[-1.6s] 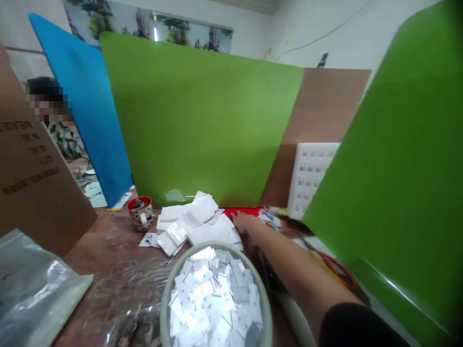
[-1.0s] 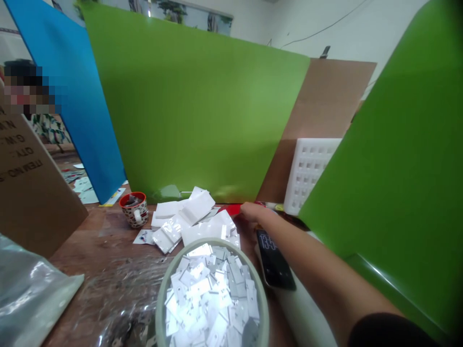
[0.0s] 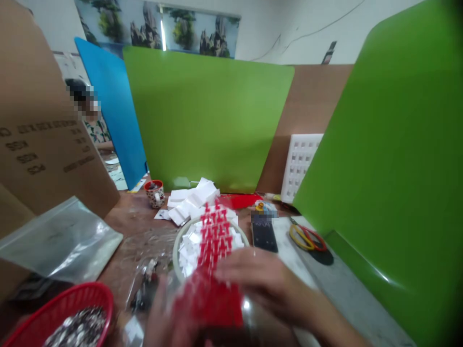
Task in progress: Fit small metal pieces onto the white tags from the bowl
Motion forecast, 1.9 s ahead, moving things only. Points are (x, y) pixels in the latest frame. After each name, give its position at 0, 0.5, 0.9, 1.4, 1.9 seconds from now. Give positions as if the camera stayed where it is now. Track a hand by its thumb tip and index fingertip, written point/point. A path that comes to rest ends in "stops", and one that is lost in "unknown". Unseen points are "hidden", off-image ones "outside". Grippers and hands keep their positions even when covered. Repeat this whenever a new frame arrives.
red die-cut adhesive sheet: (211, 275) (226, 325) (228, 315) (228, 313) (233, 323)
right hand: (236, 279)/(215, 267) (255, 342)/outside (241, 293)/(246, 303) (242, 283)/(249, 271) (245, 286)/(248, 288)

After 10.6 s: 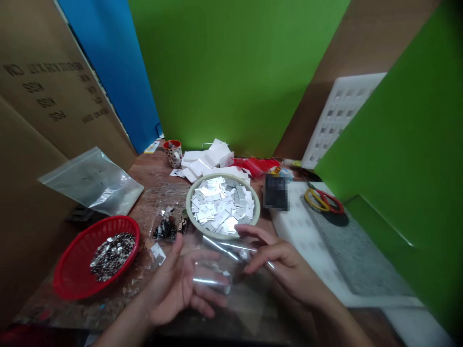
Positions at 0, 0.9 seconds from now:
left hand: (186, 237)/(222, 260) (214, 253)/(211, 240)
right hand: (255, 257)/(248, 273) (255, 257)/(250, 236)

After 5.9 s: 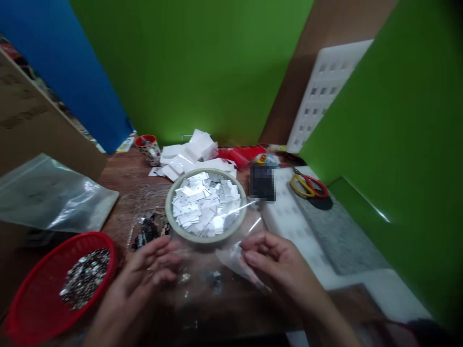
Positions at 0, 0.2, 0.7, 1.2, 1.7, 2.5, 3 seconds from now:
clear plastic film: (221, 246) (241, 256) (235, 271) (232, 294) (228, 286) (230, 290) (224, 298)
left hand: (156, 261)/(165, 243) (210, 254)/(207, 233) (202, 290)/(209, 262) (199, 275)/(203, 262) (189, 283)/(206, 293) (235, 283)/(234, 296) (227, 298)/(216, 303)
right hand: (245, 254)/(244, 246) (266, 254)/(261, 246) (262, 292)/(259, 283) (254, 273)/(248, 260) (264, 252)/(247, 235) (238, 269)/(237, 258) (249, 269)/(247, 272)

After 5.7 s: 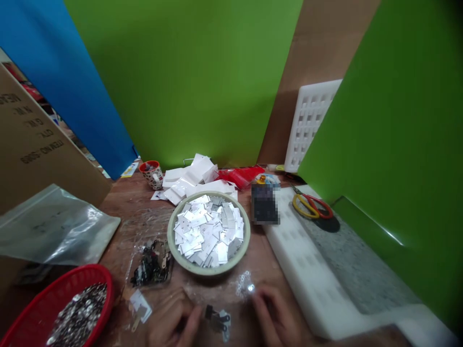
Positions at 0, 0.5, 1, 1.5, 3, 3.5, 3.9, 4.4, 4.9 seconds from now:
white rectangular tag: hidden hidden (208, 244) (150, 344) (189, 335) (182, 346) outside (214, 311) (225, 305)

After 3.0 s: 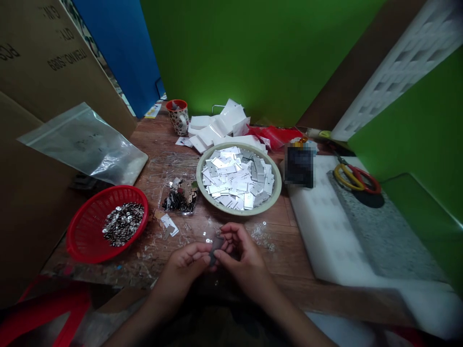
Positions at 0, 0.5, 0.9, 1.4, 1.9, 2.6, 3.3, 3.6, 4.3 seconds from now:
white rectangular tag: (215, 251) (208, 256) (203, 261) (236, 241) (247, 239) (256, 245) (236, 245) (193, 245) (180, 236)
left hand: (214, 255)/(216, 248) (215, 270)/(218, 270) (203, 258)/(196, 265) (235, 242)/(232, 250) (247, 241)/(245, 248) (253, 247)/(250, 255) (234, 247)/(230, 253) (193, 245)/(189, 254) (178, 231)/(181, 237)
right hand: (218, 251)/(221, 231) (222, 277)/(212, 281) (256, 242)/(248, 239) (255, 236)/(252, 235) (262, 243)/(258, 246) (258, 243)/(261, 237) (259, 237)/(258, 231) (201, 225)/(194, 222) (173, 191)/(176, 191)

